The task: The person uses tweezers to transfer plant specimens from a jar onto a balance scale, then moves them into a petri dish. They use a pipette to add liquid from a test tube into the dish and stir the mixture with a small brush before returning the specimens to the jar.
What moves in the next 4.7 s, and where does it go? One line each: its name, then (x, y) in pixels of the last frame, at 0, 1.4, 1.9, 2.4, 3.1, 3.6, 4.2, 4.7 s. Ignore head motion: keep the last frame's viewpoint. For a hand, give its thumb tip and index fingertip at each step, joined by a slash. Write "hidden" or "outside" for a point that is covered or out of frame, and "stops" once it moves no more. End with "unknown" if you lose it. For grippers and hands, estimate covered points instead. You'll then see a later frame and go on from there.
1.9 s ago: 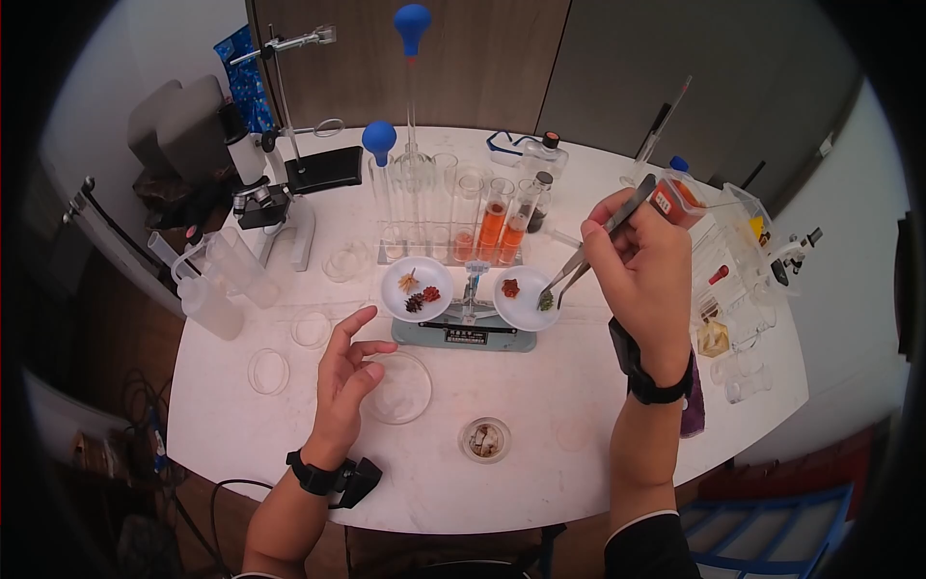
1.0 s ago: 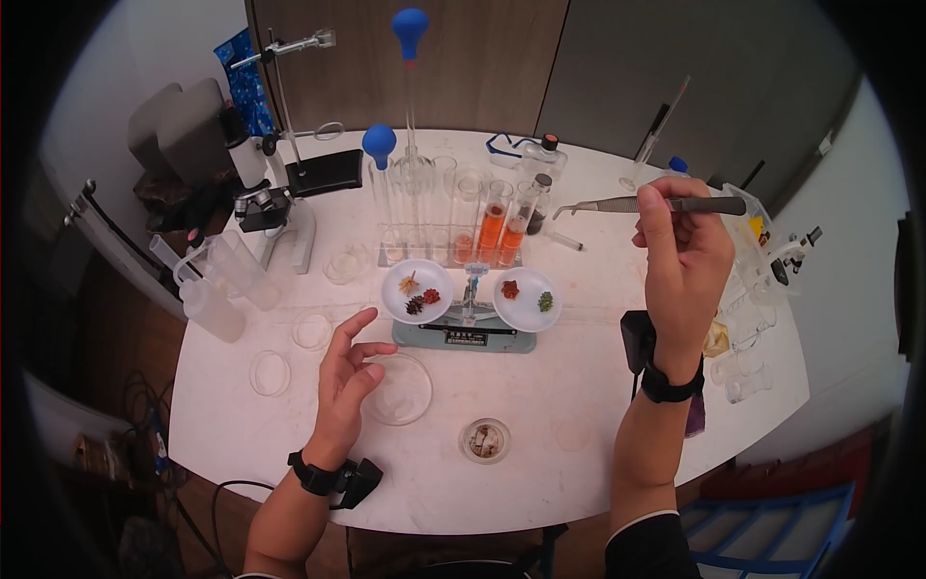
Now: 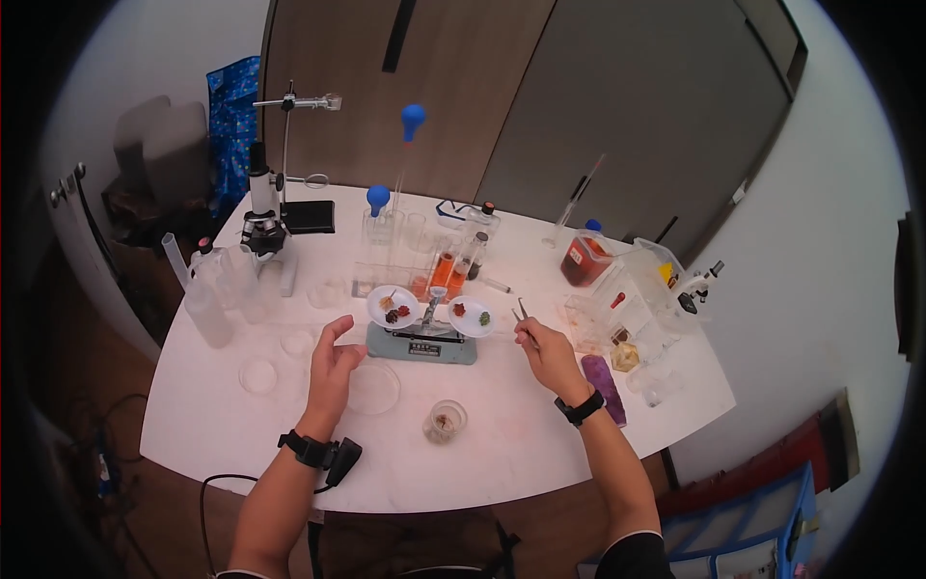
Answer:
left hand: (354, 351)/(353, 321) (346, 345)/(344, 318) (353, 345)/(353, 323) (329, 340)/(336, 341) (329, 343)/(330, 357) (325, 341)/(324, 356) (323, 341)/(323, 354) (318, 342)/(324, 346)
right hand: (524, 336)/(523, 332) (537, 349)/(529, 339) (571, 307)/(565, 308) (524, 335)/(520, 337) (516, 337)/(511, 343) (510, 335)/(506, 344) (520, 329)/(517, 341) (519, 301)/(520, 304)

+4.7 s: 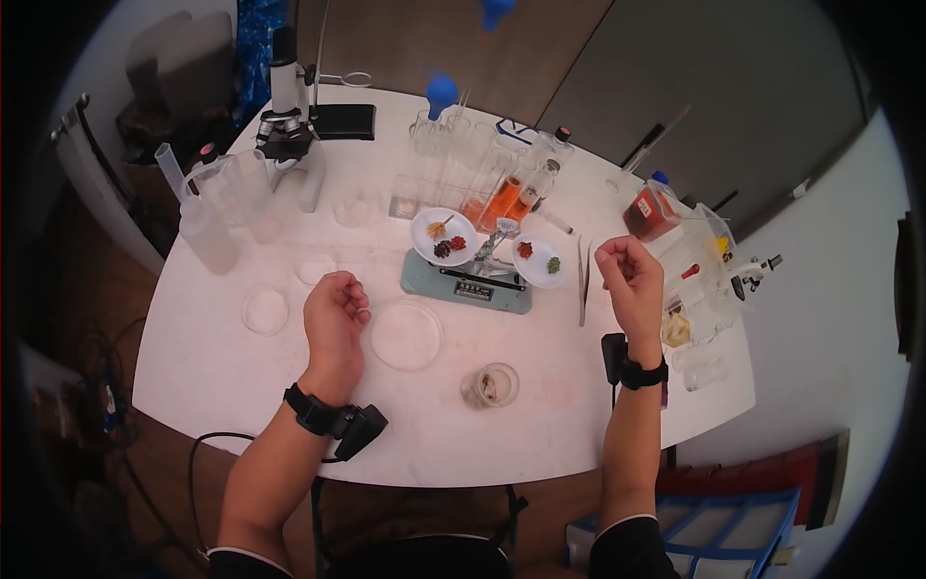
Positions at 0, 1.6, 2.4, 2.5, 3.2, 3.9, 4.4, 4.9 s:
white round balance pan: (540, 261) (540, 261) (540, 260) (540, 259) (584, 293) (558, 360) (546, 373) (535, 385)
right hand: (603, 255)/(603, 258) (614, 247)/(616, 245) (541, 298)/(558, 227) (540, 296)/(557, 226) (594, 345)/(590, 247) (573, 403)/(558, 320) (556, 412)/(538, 336) (544, 422)/(523, 348)

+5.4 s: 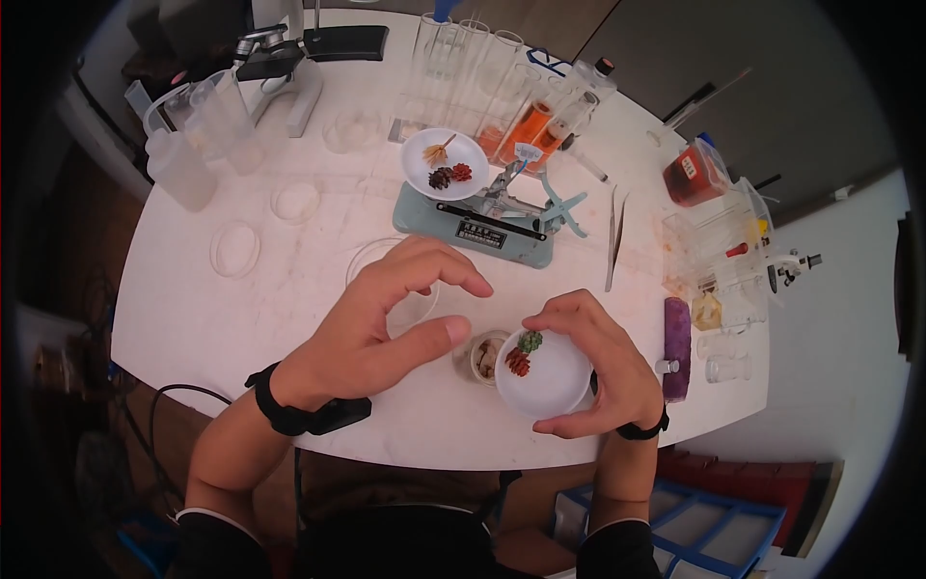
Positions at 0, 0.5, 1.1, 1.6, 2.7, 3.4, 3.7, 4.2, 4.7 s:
white round balance pan: (543, 372) (535, 375) (541, 375) (542, 374) (547, 373) (542, 375) (566, 362) (576, 348) (585, 321)
left hand: (457, 333)/(479, 295) (508, 375)/(522, 335) (497, 379)/(516, 345) (494, 377)/(514, 348) (487, 372)/(509, 343) (498, 378)/(517, 350) (498, 377)/(517, 349) (488, 343)/(498, 317) (477, 251)/(473, 226)
right hand: (543, 422)/(535, 325) (532, 420)/(536, 325) (534, 423)/(542, 324) (533, 425)/(543, 325) (539, 423)/(549, 325) (536, 424)/(544, 326) (555, 414)/(573, 314) (568, 398)/(588, 304) (584, 370)/(611, 289)

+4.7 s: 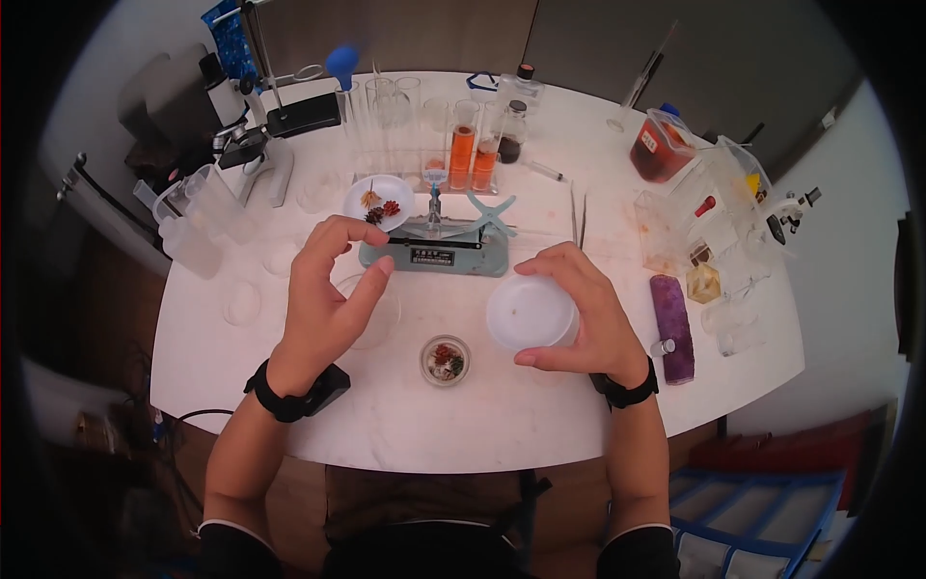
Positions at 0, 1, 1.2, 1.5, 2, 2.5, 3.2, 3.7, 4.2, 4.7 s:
white round balance pan: (530, 314) (512, 324) (499, 344) (498, 355) (493, 358) (497, 351) (507, 313) (498, 321) (495, 322) (492, 313)
left hand: (384, 266)/(379, 248) (433, 388)/(435, 334) (437, 390)/(439, 331) (438, 397)/(459, 346) (426, 395)/(464, 361) (414, 373)/(431, 363) (442, 392)/(446, 337) (447, 396)/(439, 345) (436, 389)/(418, 333) (265, 237)/(256, 282)
right hand: (520, 358)/(528, 275) (520, 376)/(517, 290) (512, 397)/(498, 304) (506, 406)/(494, 315) (500, 408)/(489, 317) (500, 399)/(496, 310) (503, 351)/(517, 283) (495, 357)/(506, 293) (495, 359)/(498, 291) (489, 348)/(493, 297)

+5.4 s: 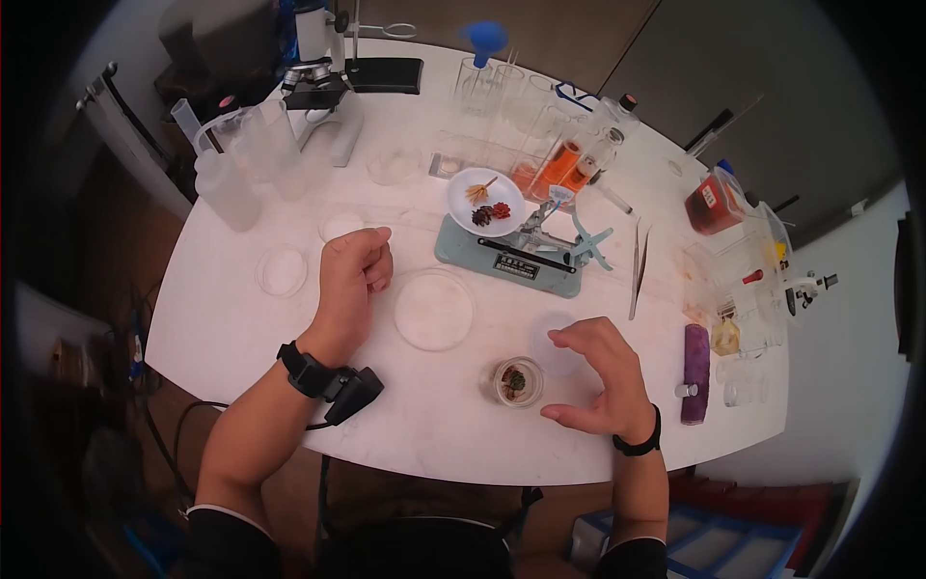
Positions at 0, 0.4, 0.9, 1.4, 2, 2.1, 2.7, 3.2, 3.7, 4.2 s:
small glass specimen jar: (514, 382) (514, 382) (515, 383) (514, 388) (511, 395) (512, 396) (528, 392) (679, 297) (684, 297) (674, 300)
left hand: (383, 229)/(355, 268) (388, 232)/(366, 265) (394, 232)/(371, 265) (396, 234)/(374, 268) (395, 235)/(374, 267) (396, 236)/(374, 267) (396, 235)/(375, 266) (397, 238)/(376, 267) (398, 235)/(375, 273) (404, 236)/(380, 276)
right hand: (547, 404)/(560, 339) (522, 406)/(529, 348) (520, 407)/(530, 356) (515, 414)/(527, 367) (510, 419)/(518, 369) (511, 419)/(519, 368) (522, 416)/(534, 364) (655, 311)/(689, 290) (669, 300)/(695, 294) (658, 306)/(685, 293)

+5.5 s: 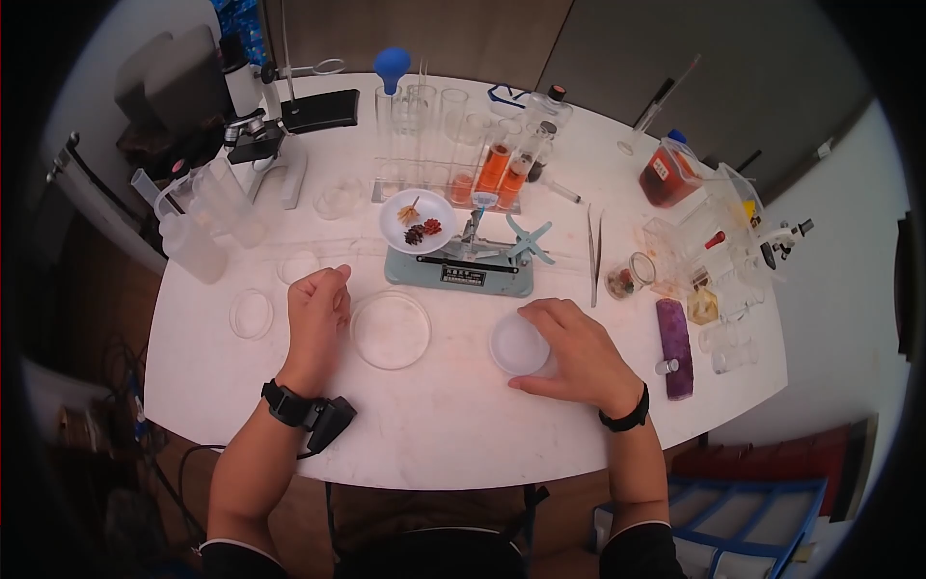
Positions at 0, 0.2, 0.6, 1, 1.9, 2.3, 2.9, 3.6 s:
white round balance pan: (521, 345) (519, 345) (544, 330) (562, 315) (573, 293) stops
left hand: (344, 268)/(328, 304) (344, 268)/(329, 304) (344, 268)/(330, 299) (345, 268)/(332, 300) (346, 268)/(334, 303) (346, 268)/(334, 303) (403, 327)/(386, 275) (409, 375)/(397, 287)
right hand: (523, 376)/(530, 314) (519, 376)/(526, 313) (544, 357)/(551, 300) (559, 340)/(571, 290) (573, 313)/(587, 281) (572, 307)/(584, 299) (568, 309)/(581, 299) (563, 312)/(575, 300)

